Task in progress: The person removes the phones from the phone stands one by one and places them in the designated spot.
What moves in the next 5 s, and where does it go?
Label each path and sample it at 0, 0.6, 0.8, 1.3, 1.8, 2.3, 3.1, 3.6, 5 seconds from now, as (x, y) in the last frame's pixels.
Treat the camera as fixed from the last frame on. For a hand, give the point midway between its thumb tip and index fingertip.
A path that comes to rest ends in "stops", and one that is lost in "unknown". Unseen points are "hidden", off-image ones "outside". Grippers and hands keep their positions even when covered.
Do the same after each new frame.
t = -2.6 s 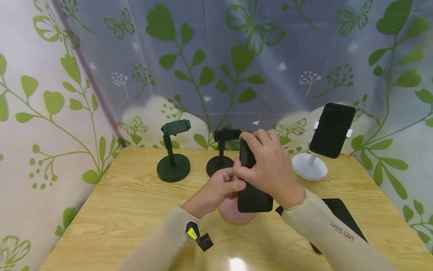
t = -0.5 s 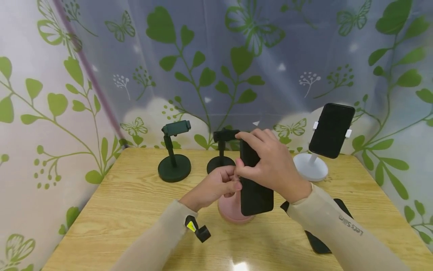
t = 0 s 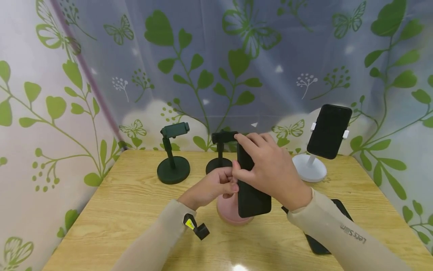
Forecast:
black smartphone: (254, 181) (254, 185) (254, 184) (255, 182) (254, 184) (254, 187) (296, 224) (285, 226) (286, 231)
pink phone stand: (233, 203) (234, 204) (234, 203) (236, 201) (235, 200) (237, 200) (239, 196) stops
left hand: (236, 184) (238, 182) (236, 181) (237, 178) (239, 175) (243, 175) stops
right hand: (235, 148) (236, 152) (237, 151) (237, 151) (235, 153) (240, 161) (293, 194) (270, 194) (265, 203)

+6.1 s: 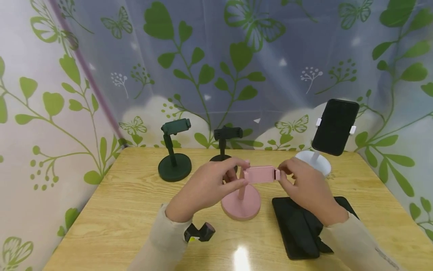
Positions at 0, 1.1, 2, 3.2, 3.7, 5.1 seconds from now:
pink phone stand: (242, 193) (246, 191) (245, 191) (246, 192) (247, 193) (260, 187)
left hand: (247, 173) (246, 179) (247, 178) (243, 176) (239, 174) (279, 158)
right hand: (277, 171) (277, 165) (271, 170) (280, 168) (283, 168) (312, 159)

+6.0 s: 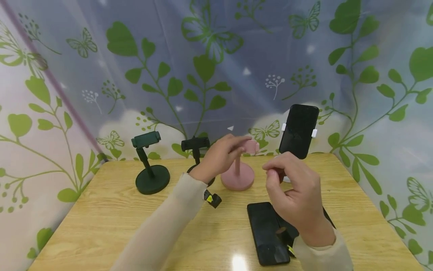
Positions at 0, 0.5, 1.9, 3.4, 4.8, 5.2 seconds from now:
pink phone stand: (237, 166) (235, 162) (229, 161) stops
white phone stand: (283, 156) (283, 156) (283, 156) (294, 172) (293, 171) (287, 177)
left hand: (247, 143) (239, 137) (193, 165) (196, 171) (197, 176) unknown

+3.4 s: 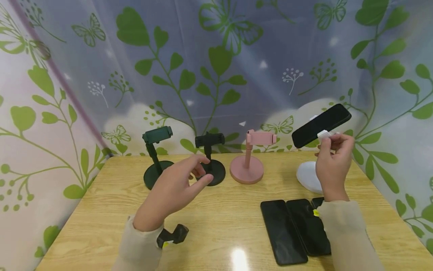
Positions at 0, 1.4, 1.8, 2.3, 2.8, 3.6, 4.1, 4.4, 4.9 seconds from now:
black smartphone: (321, 126) (318, 132) (321, 134) (304, 142) (247, 174) (230, 194) (234, 198) stops
white phone stand: (311, 170) (311, 169) (305, 176) (296, 187) (243, 219) (223, 221) stops
right hand: (323, 135) (320, 137) (326, 140) (314, 141) (256, 162) (243, 185) (243, 192) stops

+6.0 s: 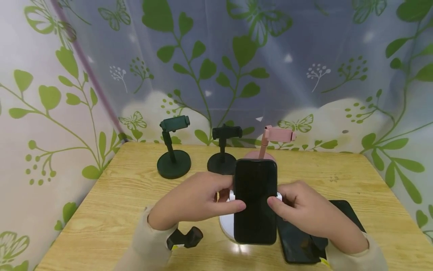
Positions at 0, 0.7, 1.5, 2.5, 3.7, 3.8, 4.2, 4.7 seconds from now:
white phone stand: (235, 219) (235, 219) (232, 221) (234, 222) (233, 229) stops
right hand: (270, 202) (271, 202) (254, 158) (239, 172) (234, 162) (234, 161) (235, 169) (240, 172)

